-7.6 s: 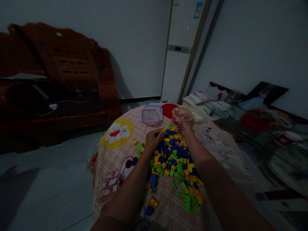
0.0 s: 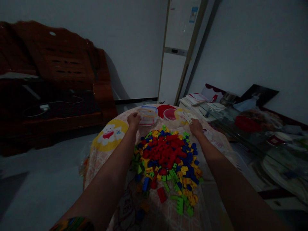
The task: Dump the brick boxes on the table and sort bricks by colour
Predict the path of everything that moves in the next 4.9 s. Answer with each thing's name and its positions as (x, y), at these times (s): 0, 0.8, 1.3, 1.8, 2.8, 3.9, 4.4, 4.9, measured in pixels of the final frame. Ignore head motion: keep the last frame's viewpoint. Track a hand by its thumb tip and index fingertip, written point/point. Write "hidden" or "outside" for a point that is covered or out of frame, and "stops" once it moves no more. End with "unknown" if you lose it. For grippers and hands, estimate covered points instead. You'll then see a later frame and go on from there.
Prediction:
small clear box with label: (187, 117) (185, 116) (189, 118) (189, 120) (161, 147) (161, 146) (156, 143) (139, 144)
small clear rectangular lid: hidden (185, 114) (190, 116) (191, 116) (166, 136) (171, 136) (189, 131) (149, 121)
bunch of red bricks: (165, 150) (168, 150) (167, 152) (164, 172) stops
bunch of white bricks: (187, 118) (185, 117) (189, 119) (189, 121) (162, 147) (163, 146) (158, 143) (140, 143)
left hand: (141, 115)/(137, 113) (163, 154)/(166, 154) (166, 171)/(170, 163) (168, 133)/(172, 130) (152, 132)/(164, 130) (151, 134)/(159, 130) (142, 134)/(153, 130) (124, 137)/(139, 131)
right hand: (191, 124)/(189, 120) (190, 121)/(193, 119) (196, 121)/(196, 121) (201, 123)/(198, 125) (169, 156)/(168, 155) (184, 146)/(178, 145) (199, 135)/(195, 139) (159, 119)/(161, 120)

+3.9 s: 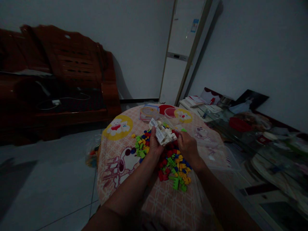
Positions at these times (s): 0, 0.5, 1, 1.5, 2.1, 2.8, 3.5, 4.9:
small clear box with label: (163, 133) (158, 133) (144, 133) (145, 132) (168, 128) (175, 125) (202, 108) (194, 125)
small clear rectangular lid: (170, 126) (185, 122) (152, 115) (148, 113) hidden hidden hidden hidden
bunch of white bricks: (164, 134) (159, 133) (145, 133) (146, 132) (167, 135) (172, 139) (171, 140) (166, 144)
left hand: (154, 126)/(160, 124) (147, 126)/(155, 123) (131, 127)/(143, 124) (132, 125)/(144, 123) (171, 123)/(167, 117) (180, 122)/(170, 109) (166, 129)/(163, 121) (164, 150)/(163, 150)
right hand: (181, 136)/(176, 135) (193, 128)/(191, 131) (160, 115)/(163, 116) (161, 119)/(159, 119) (191, 137)/(190, 138) (185, 135)/(184, 135) (205, 116)/(204, 117) (171, 140)/(167, 137)

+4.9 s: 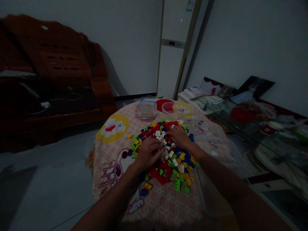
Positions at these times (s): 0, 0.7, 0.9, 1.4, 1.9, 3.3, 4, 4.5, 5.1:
bunch of white bricks: (165, 143) (164, 146) (168, 148) (177, 147) (169, 151) (161, 145) (161, 145) (163, 145) (165, 148)
left hand: (163, 150)/(162, 150) (154, 142)/(148, 132) (164, 139)/(159, 127) (178, 152)/(179, 141) (187, 175)/(190, 168) (158, 128)/(161, 127) (154, 197)/(148, 168) (152, 164)/(152, 147) (164, 139)/(166, 130)
right hand: (171, 138)/(166, 134) (173, 129)/(174, 125) (171, 129)/(169, 123) (189, 141)/(185, 142) (191, 157)/(194, 164) (181, 140)/(176, 139) unknown

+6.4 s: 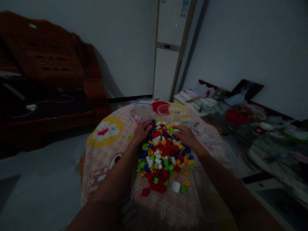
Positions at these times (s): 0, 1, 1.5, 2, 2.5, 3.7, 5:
small clear box with label: (190, 122) (189, 122) (170, 114) (172, 116) (174, 117) stops
clear rectangular plastic box: (200, 132) hidden hidden hidden (199, 129) (194, 124) (197, 127)
right hand: (173, 133)/(170, 128) (194, 123)/(189, 123) (172, 119)/(170, 115) (176, 120)/(174, 117) (208, 130)/(206, 128) (186, 123)/(188, 119) (200, 133)/(199, 130)

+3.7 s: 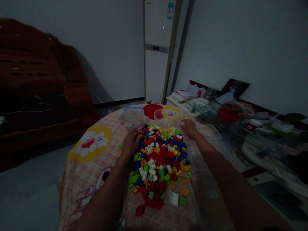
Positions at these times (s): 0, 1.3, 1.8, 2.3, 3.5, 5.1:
clear rectangular plastic box: (189, 126) (191, 128) (197, 128) stops
clear rectangular plastic box: (203, 156) (203, 156) hidden hidden (212, 156) (212, 156)
right hand: (180, 125)/(182, 121) (195, 134)/(194, 131) unknown

